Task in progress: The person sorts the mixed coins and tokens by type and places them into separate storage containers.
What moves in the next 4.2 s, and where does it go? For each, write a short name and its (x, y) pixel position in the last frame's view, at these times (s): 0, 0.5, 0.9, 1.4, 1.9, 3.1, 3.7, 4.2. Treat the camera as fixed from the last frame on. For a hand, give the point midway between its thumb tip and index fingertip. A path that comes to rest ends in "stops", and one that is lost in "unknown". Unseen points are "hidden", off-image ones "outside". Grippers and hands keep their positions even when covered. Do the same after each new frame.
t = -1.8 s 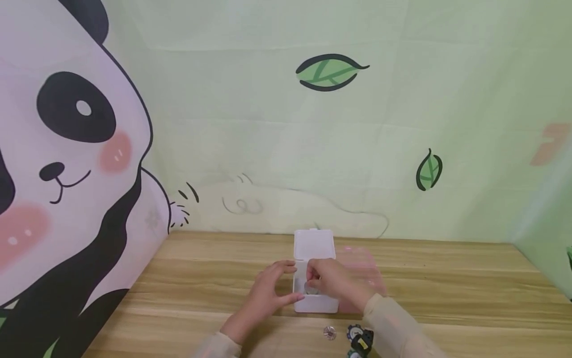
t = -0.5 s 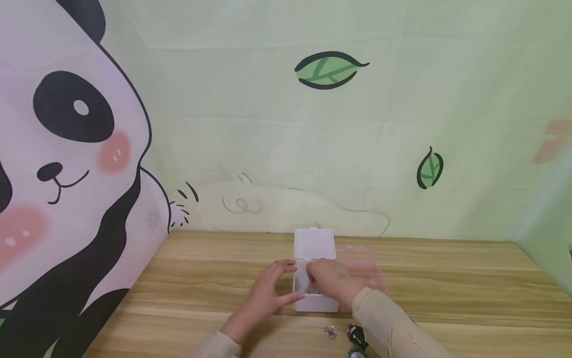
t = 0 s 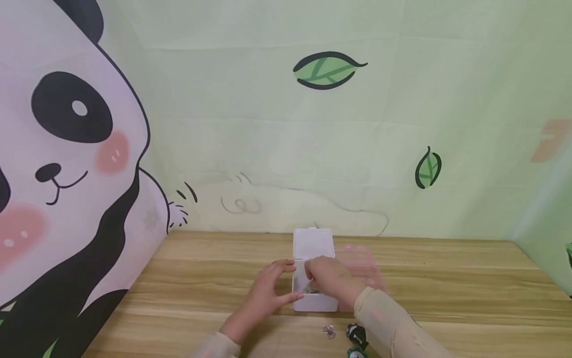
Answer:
right hand: (306, 274) (306, 270) (309, 275) (315, 292) (317, 306) (322, 319) stops

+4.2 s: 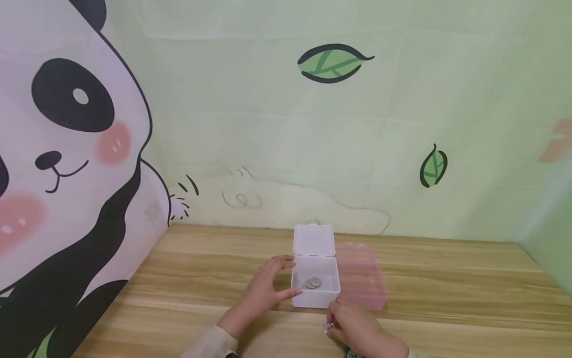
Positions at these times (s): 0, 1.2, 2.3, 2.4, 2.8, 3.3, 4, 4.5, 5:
silver coin: (328, 327) (330, 329) (324, 324) (325, 318) (325, 297) (318, 280) hidden hidden hidden
right hand: (323, 317) (325, 319) (318, 311) (319, 305) (320, 286) (315, 269) (305, 275) stops

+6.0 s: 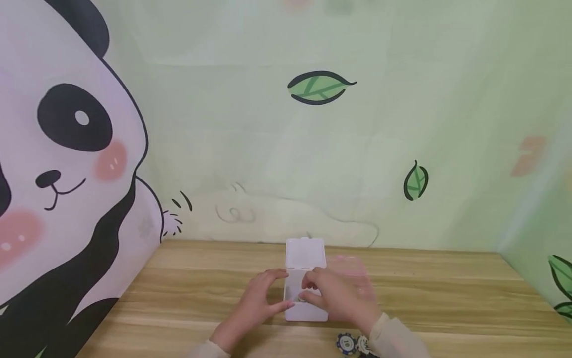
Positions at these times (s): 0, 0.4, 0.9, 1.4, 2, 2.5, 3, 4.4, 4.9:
left hand: (288, 279) (291, 276) (311, 292) (330, 314) (345, 331) (346, 341) (341, 348) (337, 349) (337, 349)
right hand: (298, 284) (303, 279) (320, 275) (340, 277) (354, 279) (356, 283) stops

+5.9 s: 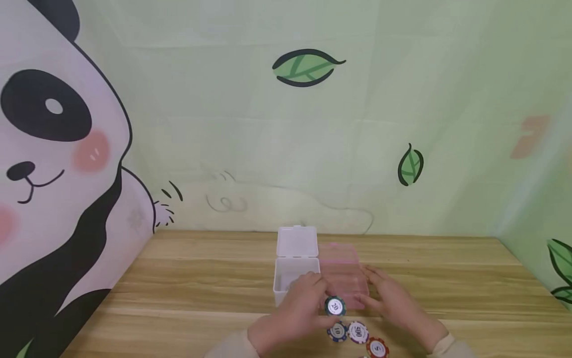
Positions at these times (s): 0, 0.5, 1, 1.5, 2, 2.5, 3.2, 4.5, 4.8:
green poker chip: (335, 306) (335, 283) (337, 280) (333, 293) stops
left hand: (328, 298) (327, 275) (330, 272) (328, 273) (329, 269) (334, 272) (349, 319) (354, 348) (354, 348)

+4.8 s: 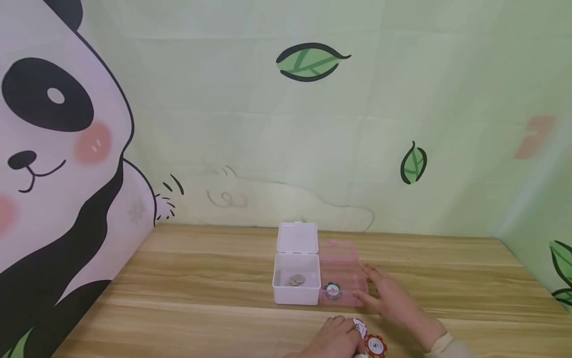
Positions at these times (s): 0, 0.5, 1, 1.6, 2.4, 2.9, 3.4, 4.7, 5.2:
white 100 poker chip: (361, 356) (361, 354) (356, 340) (348, 318) (342, 290) (344, 281) (346, 277) (348, 287) (348, 287)
left hand: (352, 345) (347, 337) (348, 328) (339, 308) (333, 283) (334, 274) (337, 271) (341, 267) (342, 263)

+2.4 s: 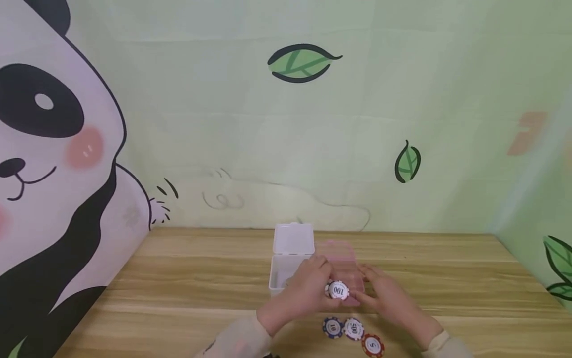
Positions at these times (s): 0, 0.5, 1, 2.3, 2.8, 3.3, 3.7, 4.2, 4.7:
white 100 poker chip: (339, 290) (340, 281) (343, 277) (345, 287) stops
left hand: (329, 284) (331, 274) (334, 271) (338, 267) (338, 263) (325, 274) (327, 293) (331, 308) (328, 316)

